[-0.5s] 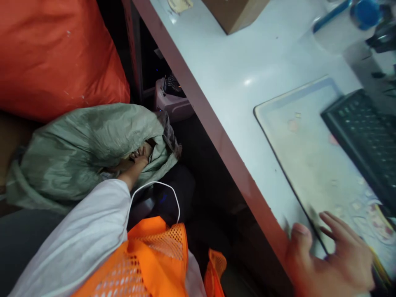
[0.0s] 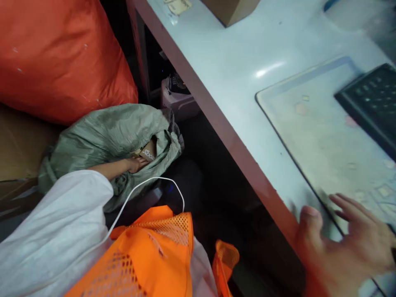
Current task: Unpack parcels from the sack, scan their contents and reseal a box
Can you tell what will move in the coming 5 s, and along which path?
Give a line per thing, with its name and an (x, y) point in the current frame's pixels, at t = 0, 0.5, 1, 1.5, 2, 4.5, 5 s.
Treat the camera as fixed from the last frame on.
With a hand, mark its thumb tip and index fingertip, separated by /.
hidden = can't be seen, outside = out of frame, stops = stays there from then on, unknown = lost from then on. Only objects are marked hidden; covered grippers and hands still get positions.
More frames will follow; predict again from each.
brown cardboard beauty box: (146, 152) (135, 142) hidden outside outside hidden hidden
left hand: (142, 166)/(144, 160) (130, 149)/(124, 131) unknown
right hand: (303, 208)/(332, 193) (335, 223)/(348, 209) outside outside unknown

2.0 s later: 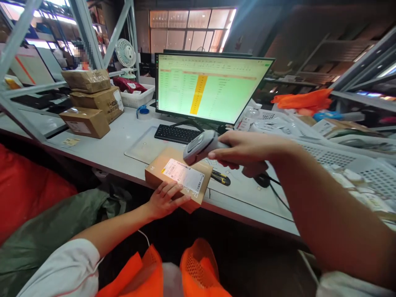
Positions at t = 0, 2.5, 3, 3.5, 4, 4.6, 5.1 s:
brown cardboard beauty box: (178, 177) (161, 148) (161, 148) (155, 148) (158, 152) stops
grey barcode scanner: (213, 147) (240, 168) stops
black and yellow utility knife: (220, 177) (220, 177) (220, 177) (220, 177) (204, 159) (197, 148) (201, 158)
right hand: (206, 155)/(223, 160) (205, 163)/(204, 156) (225, 175)/(220, 150) (223, 184)/(212, 158) (208, 160)/(202, 155) (197, 154)/(191, 141) (202, 167)/(193, 155)

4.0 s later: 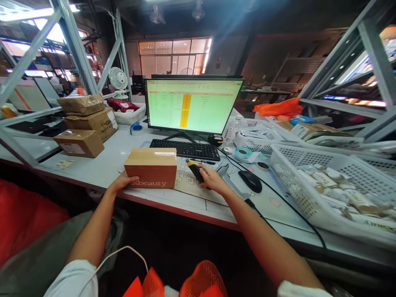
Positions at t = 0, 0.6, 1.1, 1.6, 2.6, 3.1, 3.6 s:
brown cardboard beauty box: (152, 167) (151, 167) (152, 168) (137, 158) (140, 167) (158, 171) (162, 170)
black and yellow utility knife: (196, 171) (187, 161) (191, 170) (201, 163) (170, 174) (186, 159) (179, 161)
left hand: (139, 176)/(141, 166) (140, 177)/(140, 166) (141, 178)/(141, 166) (146, 169)/(142, 143) (149, 177)/(149, 152) (145, 189)/(133, 151) (145, 187)/(140, 152)
right hand: (200, 171)/(194, 167) (188, 167)/(181, 155) (193, 179)/(184, 168) (201, 172)/(199, 156) (180, 189)/(172, 170) (198, 164)/(180, 151) (200, 164)/(176, 157)

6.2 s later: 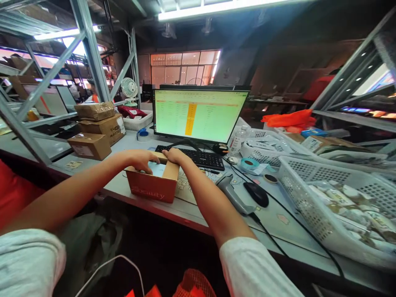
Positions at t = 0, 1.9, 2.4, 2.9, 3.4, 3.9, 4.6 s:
brown cardboard beauty box: (153, 179) outside hidden hidden hidden hidden hidden
grey barcode scanner: (233, 192) (233, 192) (233, 192) (244, 195) (224, 181) (185, 153) (195, 157)
light blue and white product box: (157, 169) hidden hidden (173, 161) (170, 175) (171, 178) (172, 180)

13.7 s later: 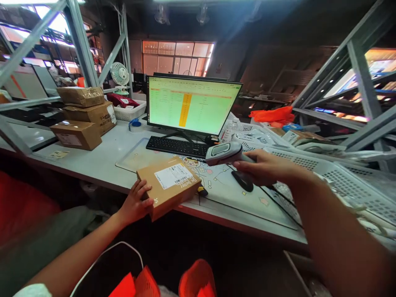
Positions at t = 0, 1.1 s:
brown cardboard beauty box: (169, 186) (155, 160)
left hand: (149, 202)/(154, 200) (147, 171)/(132, 153)

